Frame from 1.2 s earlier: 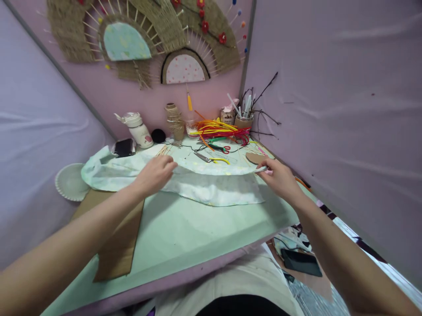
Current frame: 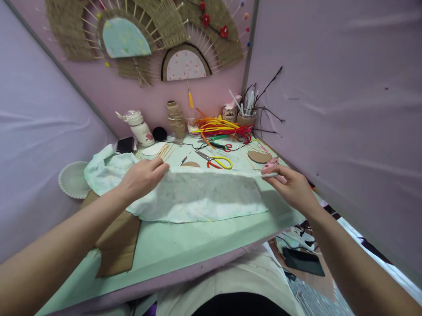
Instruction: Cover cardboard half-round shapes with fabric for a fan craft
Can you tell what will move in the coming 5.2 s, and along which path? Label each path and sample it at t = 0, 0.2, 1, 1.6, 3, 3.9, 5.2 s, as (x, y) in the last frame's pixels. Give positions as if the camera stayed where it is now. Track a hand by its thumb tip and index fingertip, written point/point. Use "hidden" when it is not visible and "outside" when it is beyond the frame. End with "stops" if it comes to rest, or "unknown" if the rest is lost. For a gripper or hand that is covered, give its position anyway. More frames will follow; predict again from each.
mint floral fabric: (178, 193) (173, 196) (178, 207) (181, 202) (159, 211) (159, 206) (156, 212)
left hand: (162, 172)/(164, 175) (163, 214)/(166, 216) (197, 189)/(195, 190) (183, 185)/(186, 181) (219, 221)/(220, 200) (194, 213)/(198, 216) (214, 204)/(202, 186)
right hand: (265, 177)/(264, 177) (271, 208)/(269, 207) (240, 187)/(239, 188) (253, 184)/(249, 183) (236, 213)/(230, 202) (249, 200)/(244, 203) (224, 203)/(229, 183)

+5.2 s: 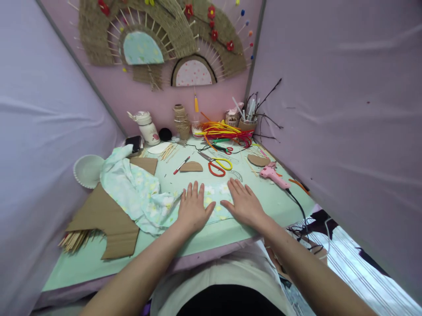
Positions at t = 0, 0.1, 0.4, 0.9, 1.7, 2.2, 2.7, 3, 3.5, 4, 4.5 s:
cardboard half-round: (191, 167) (191, 167) (191, 167) (191, 167) (190, 168) (218, 164) (233, 200) (232, 199) (234, 202) (239, 200) (237, 200)
left hand: (213, 201)/(203, 184) (212, 201)/(198, 183) (211, 200)/(197, 182) (224, 209)/(215, 189) stops
right hand: (222, 200)/(228, 182) (223, 199)/(231, 181) (223, 199)/(231, 180) (223, 189)/(227, 171) (184, 159)/(187, 158) (218, 157)/(217, 159) (232, 191)/(228, 187) (237, 205)/(229, 190) (240, 208)/(231, 192) (252, 197)/(248, 190) (244, 193)/(244, 196)

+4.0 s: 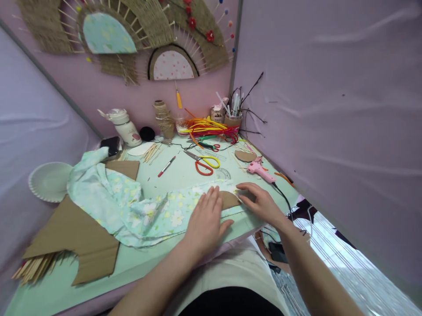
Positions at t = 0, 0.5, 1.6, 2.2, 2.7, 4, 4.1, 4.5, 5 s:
cardboard half-round: (228, 200) (226, 200) (228, 202) (217, 196) (227, 200) (229, 204) stops
left hand: (229, 219)/(222, 194) (238, 232)/(226, 200) (224, 206)/(219, 200) (217, 199)/(211, 196) (231, 212)/(230, 207) (231, 218)/(231, 197) stops
right hand: (240, 196)/(236, 189) (232, 192)/(232, 195) (225, 181)/(223, 180) (229, 187)/(225, 184) (231, 178)/(228, 182) (238, 184)/(238, 187) (240, 184)/(238, 187) (246, 191)/(240, 189) (245, 185)/(240, 186)

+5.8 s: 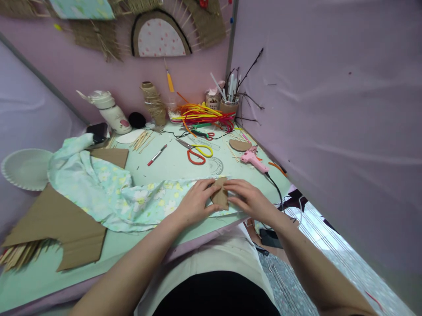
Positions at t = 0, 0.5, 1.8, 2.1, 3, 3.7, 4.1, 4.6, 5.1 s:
mint floral fabric: (137, 199) (137, 199) (149, 203) (140, 202) (156, 167) (172, 157) (173, 158) stops
cardboard half-round: (220, 194) (223, 194) (221, 195) (220, 196) (212, 201) (179, 193) stops
left hand: (223, 208)/(222, 186) (222, 207)/(222, 186) (151, 179)/(151, 170) (123, 183)/(132, 174) (99, 126)/(105, 127) (150, 148)/(148, 146) (162, 165)/(160, 172) (157, 169)/(160, 176) (157, 170)/(160, 176)
right hand: (228, 197)/(222, 188) (228, 210)/(220, 193) (221, 180)/(219, 177) (222, 183)/(222, 179) (220, 191)/(223, 189) (194, 169)/(197, 167) (188, 152)/(189, 158) (189, 158)/(191, 162) (187, 160)/(190, 167)

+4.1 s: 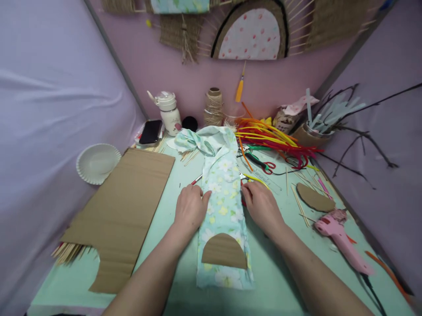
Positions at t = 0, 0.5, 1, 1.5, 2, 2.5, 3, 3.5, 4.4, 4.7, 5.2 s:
cardboard half-round: (224, 252) (224, 252) (224, 252) (224, 252) (224, 252) (224, 252) (224, 252) (238, 250) (239, 253) (240, 251) (239, 257)
left hand: (208, 193)/(203, 199) (200, 194)/(201, 203) (200, 195)/(201, 201) (198, 195)/(199, 199) (198, 195)/(198, 198) (198, 198)/(197, 200) (206, 222)/(207, 215) (213, 242)/(217, 222) (210, 265)/(213, 267) (205, 268)/(211, 264) (201, 268)/(207, 263)
right hand: (243, 188)/(241, 194) (241, 195)/(242, 200) (238, 197)/(239, 205) (236, 199)/(237, 207) (238, 200)/(238, 205) (243, 199)/(246, 206) (244, 217)/(248, 219) (244, 259)/(228, 236) (244, 266)/(228, 238) (267, 240)/(266, 244) (251, 267)/(247, 245)

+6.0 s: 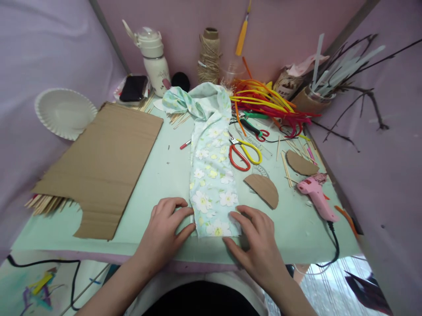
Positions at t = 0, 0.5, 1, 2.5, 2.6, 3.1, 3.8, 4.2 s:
mint floral fabric: (211, 151) (211, 153) (222, 163) (218, 159) (218, 159) (217, 158) (218, 162) (214, 154)
left hand: (190, 219)/(193, 214) (201, 220)/(215, 209) (199, 197)/(189, 192) (182, 194)/(186, 186) (180, 194)/(185, 187) (178, 193)/(182, 187) (229, 250)/(216, 229) (215, 221)/(200, 225)
right hand: (232, 233)/(234, 215) (208, 227)/(215, 216) (291, 194)/(296, 198) (232, 207)/(224, 191) (231, 208)/(224, 190) (232, 207)/(227, 190) (229, 232)/(240, 228) (231, 218)/(249, 231)

